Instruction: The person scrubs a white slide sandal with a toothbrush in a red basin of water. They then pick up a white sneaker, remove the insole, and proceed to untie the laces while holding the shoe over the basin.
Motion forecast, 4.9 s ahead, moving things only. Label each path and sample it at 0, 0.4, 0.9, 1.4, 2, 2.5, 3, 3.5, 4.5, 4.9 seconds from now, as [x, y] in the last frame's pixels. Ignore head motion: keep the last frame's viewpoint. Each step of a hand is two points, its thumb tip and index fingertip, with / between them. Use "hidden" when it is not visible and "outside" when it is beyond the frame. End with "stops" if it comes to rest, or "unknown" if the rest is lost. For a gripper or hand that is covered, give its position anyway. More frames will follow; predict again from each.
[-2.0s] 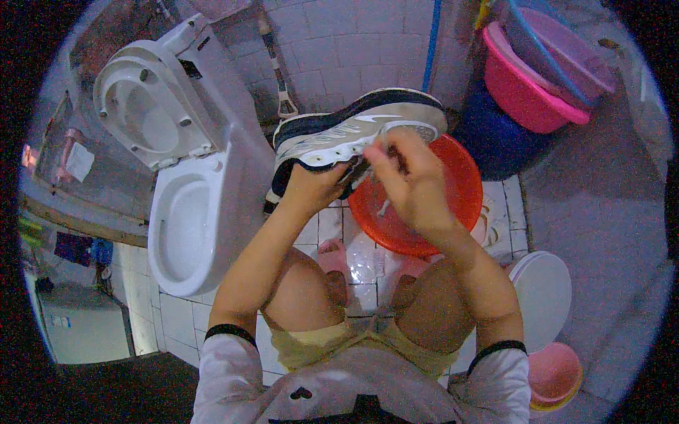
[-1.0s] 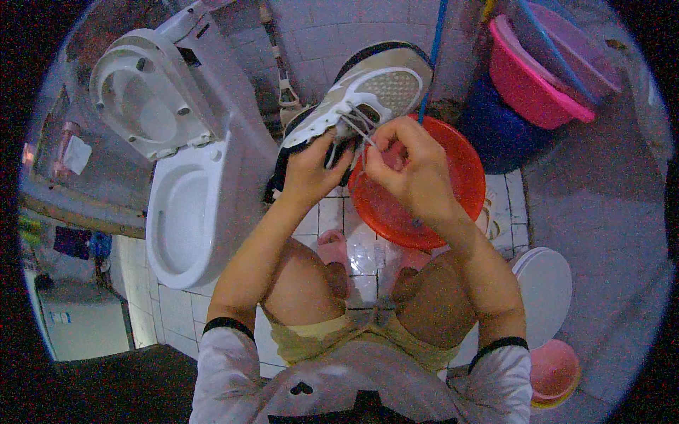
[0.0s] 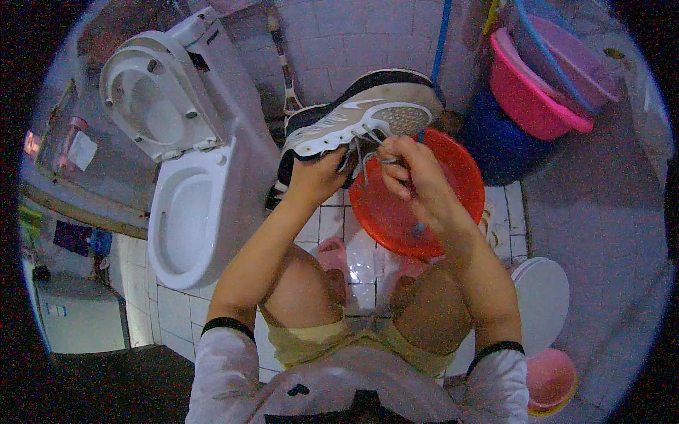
white and black sneaker: [361, 122] [365, 118] [352, 122] [358, 119] [324, 108] [329, 105] [355, 114] [351, 112] [371, 137] [367, 131]
grey shoelace: [369, 146] [365, 151] [380, 150] [362, 153] [374, 145] [370, 138] [357, 148] [375, 161] [385, 170] [375, 170]
left hand: [348, 165]/[346, 142] [358, 167]/[345, 142] [346, 164]/[341, 140] [352, 167]/[342, 142] [325, 148]/[309, 124] [326, 149]/[312, 124] [345, 165]/[335, 134] [344, 160]/[332, 133] [363, 176]/[371, 159] [339, 167]/[348, 148]
right hand: [383, 153]/[380, 158] [383, 171]/[382, 152] [417, 159]/[402, 162] [379, 171]/[383, 170] [489, 146]/[479, 158] [477, 127]/[479, 133] [377, 165]/[378, 158] [406, 164]/[409, 164] [392, 163]/[399, 152] [390, 202]/[399, 189]

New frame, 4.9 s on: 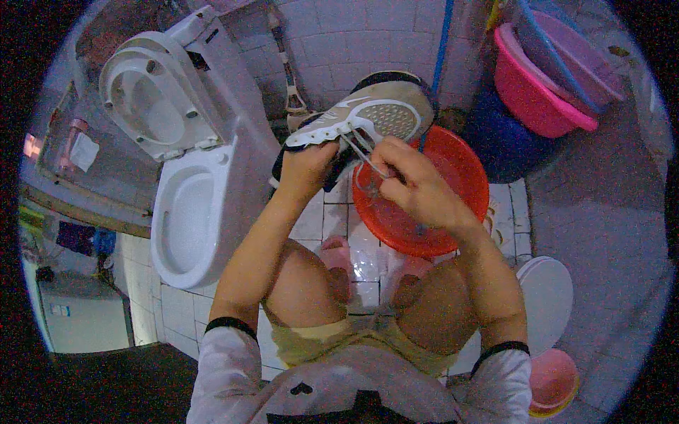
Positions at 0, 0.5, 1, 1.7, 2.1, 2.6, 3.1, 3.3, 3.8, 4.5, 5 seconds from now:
white and black sneaker: [359, 119] [353, 122] [347, 123] [348, 122] [358, 129] [340, 125] [344, 115] [356, 121] [357, 135] [381, 124] [348, 141]
grey shoelace: [363, 154] [356, 139] [356, 143] [363, 161] [363, 143] [421, 185] [353, 159] [360, 142] [366, 149] [373, 150] [358, 179]
left hand: [331, 156]/[340, 137] [331, 156]/[340, 137] [332, 157]/[345, 138] [331, 156]/[347, 136] [342, 161]/[356, 146] [317, 153]/[331, 127] [318, 155]/[331, 127] [331, 165]/[348, 137] [334, 170]/[351, 145] [346, 146]/[358, 139] [336, 121]/[364, 133]
right hand: [380, 185]/[388, 172] [358, 180]/[365, 164] [360, 152]/[376, 142] [382, 136]/[388, 149] [369, 152]/[378, 150] [513, 132]/[505, 139] [369, 152]/[378, 151] [372, 151]/[377, 141] [375, 154]/[382, 151] [391, 120]/[387, 141] [355, 149]/[357, 157]

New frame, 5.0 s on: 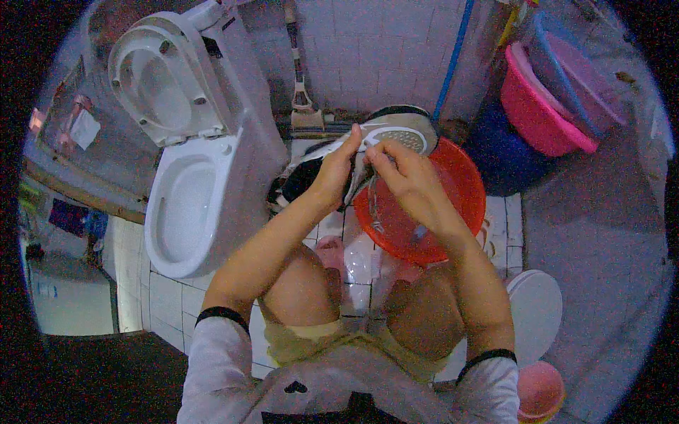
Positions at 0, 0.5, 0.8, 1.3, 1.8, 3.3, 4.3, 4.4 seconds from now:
white and black sneaker: [363, 146] [309, 140] [308, 136] [328, 132] [333, 135] [324, 134] [341, 143] [341, 143]
grey shoelace: [373, 185] [425, 123] [438, 125] [363, 158] [370, 147] [496, 150] [439, 151] [437, 151]
left hand: [353, 125]/[378, 139] [298, 123]/[314, 124] [289, 121]/[307, 120] [316, 116]/[340, 122] [331, 115]/[351, 128] [299, 115]/[326, 114] [286, 113]/[340, 118] [287, 113]/[341, 119]
right hand: [374, 157]/[373, 164] [500, 108]/[482, 111] [536, 120]/[524, 120] [404, 123]/[416, 99] [385, 118]/[390, 115] [513, 122]/[509, 130] [440, 124]/[438, 134] [437, 124]/[435, 133]

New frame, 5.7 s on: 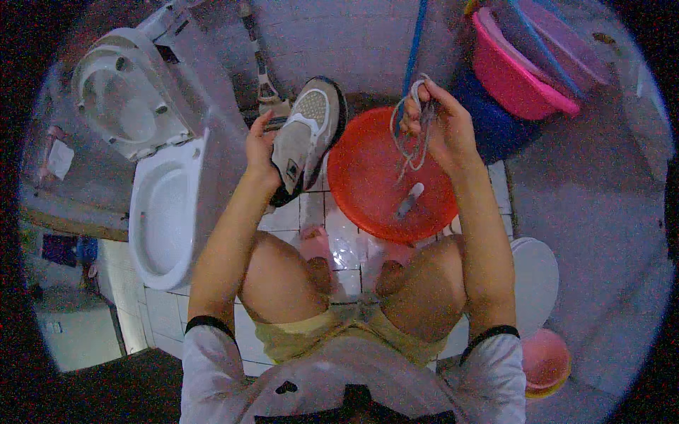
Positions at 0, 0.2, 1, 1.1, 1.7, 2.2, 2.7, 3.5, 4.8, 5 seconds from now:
white and black sneaker: [306, 138] [306, 142] [307, 142] [307, 141] [310, 168] [307, 191] [299, 197] stops
white and black sneaker: hidden hidden hidden hidden [270, 163] [270, 163] [270, 163] [279, 145] [288, 121] [279, 116]
grey shoelace: [412, 132] [415, 135] [398, 162] [405, 155] [383, 156] [383, 156] [383, 156] [383, 156] hidden hidden
grey shoelace: hidden hidden hidden hidden [271, 158] [271, 158] [271, 158] [275, 146] [300, 115] [293, 112]
left hand: [267, 114]/[303, 122] [267, 113]/[300, 119] [273, 117]/[293, 120] [273, 117]/[292, 120] [299, 157]/[306, 161] [300, 184]/[301, 193] [291, 182]/[293, 189] [263, 159]/[270, 159] [277, 111]/[307, 111] [275, 107]/[303, 109]
right hand: [432, 83]/[429, 100] [438, 84]/[442, 107] [405, 153]/[411, 150] [404, 139]/[411, 133] [400, 152]/[401, 141] [404, 160]/[403, 149] [416, 167]/[415, 158] [403, 173]/[403, 166] [323, 126]/[326, 116] [328, 109]/[323, 111]

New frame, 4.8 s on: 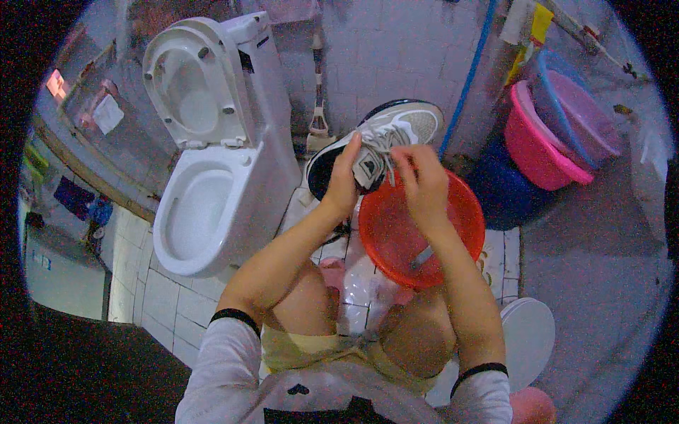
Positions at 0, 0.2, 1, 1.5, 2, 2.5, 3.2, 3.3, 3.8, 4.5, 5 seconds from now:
white and black sneaker: [373, 146] [364, 140] [341, 127] [343, 130] [339, 132] [339, 138] [337, 149] [329, 143] [326, 137] [320, 119] [317, 113]
grey shoelace: [388, 143] [378, 140] [368, 144] [365, 142] [375, 145] [407, 147] [372, 150] [356, 142] [343, 144] [340, 135] [321, 121]
left hand: [351, 136]/[377, 143] [349, 132]/[373, 140] [349, 126]/[360, 141] [368, 151]/[364, 145] [370, 144]/[363, 154] [366, 143]/[362, 151] [370, 143]/[359, 148] [371, 145]/[356, 149] [354, 130]/[348, 145] [325, 112]/[333, 120] [318, 109]/[328, 112]
right hand: [395, 160]/[398, 151] [402, 144]/[394, 146] [396, 140]/[392, 153] [376, 147]/[382, 152] [409, 142]/[415, 140] [478, 132]/[471, 132] [412, 146]/[411, 148] [390, 158]/[392, 156] [363, 169]/[370, 178] [385, 172]/[389, 159] [347, 148]/[349, 141]

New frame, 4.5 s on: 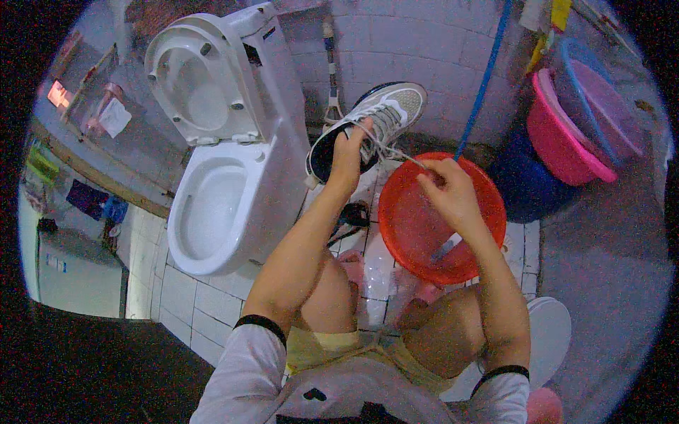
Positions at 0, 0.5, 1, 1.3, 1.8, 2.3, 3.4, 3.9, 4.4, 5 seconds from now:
white and black sneaker: [367, 131] [366, 127] [364, 130] [363, 135] [402, 154] [405, 143] [367, 122] [368, 107] [359, 108] [415, 126]
grey shoelace: [386, 146] [375, 139] [379, 173] [390, 160] [423, 159] [424, 151] [402, 143] [382, 131] [363, 121] [402, 152]
left hand: [363, 121]/[368, 127] [356, 117]/[363, 119] [335, 114]/[357, 107] [363, 123]/[378, 127] [429, 160]/[429, 159] [421, 148]/[421, 148] [390, 127]/[385, 146] [347, 103]/[357, 103] [321, 95]/[356, 93] [390, 137]/[401, 129]
right hand: [422, 178]/[425, 165] [390, 157]/[389, 149] [454, 188]/[435, 196] [434, 179]/[427, 198] [423, 180]/[429, 172] [427, 167]/[434, 170] [446, 158]/[433, 157] [437, 190]/[410, 190] [415, 219]/[406, 206] [416, 185]/[423, 175]

